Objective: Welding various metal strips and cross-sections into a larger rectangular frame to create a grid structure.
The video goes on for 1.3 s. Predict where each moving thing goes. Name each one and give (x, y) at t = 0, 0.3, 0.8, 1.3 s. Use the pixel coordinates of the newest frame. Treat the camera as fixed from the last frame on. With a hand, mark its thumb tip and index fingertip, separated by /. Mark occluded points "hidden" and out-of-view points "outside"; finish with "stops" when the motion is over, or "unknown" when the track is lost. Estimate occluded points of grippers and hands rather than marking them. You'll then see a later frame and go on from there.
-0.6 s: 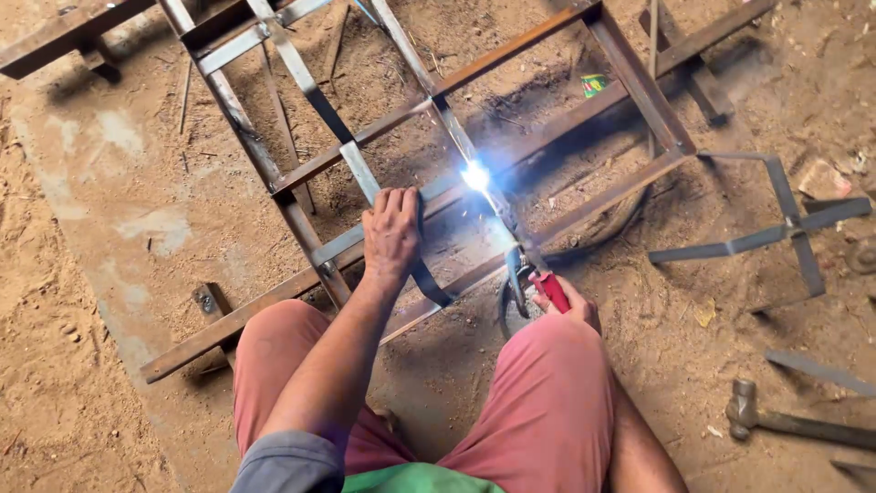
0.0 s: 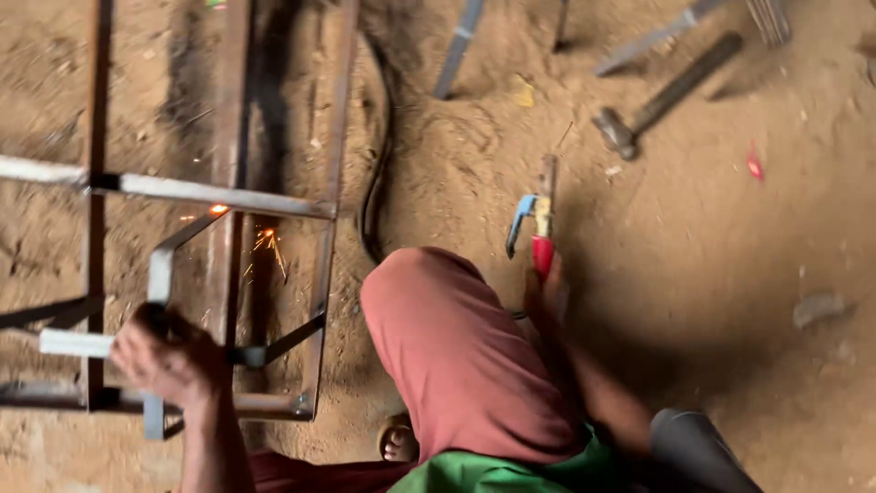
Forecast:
red-handled welding electrode holder: (543, 240) (538, 217) (536, 275) hidden
left hand: (155, 312)/(166, 328) (172, 289)/(172, 298) (192, 319)/(192, 317) (209, 315)/(199, 304)
right hand: (531, 267)/(545, 242) (525, 259)/(551, 221) (468, 48)/(468, 46) unknown

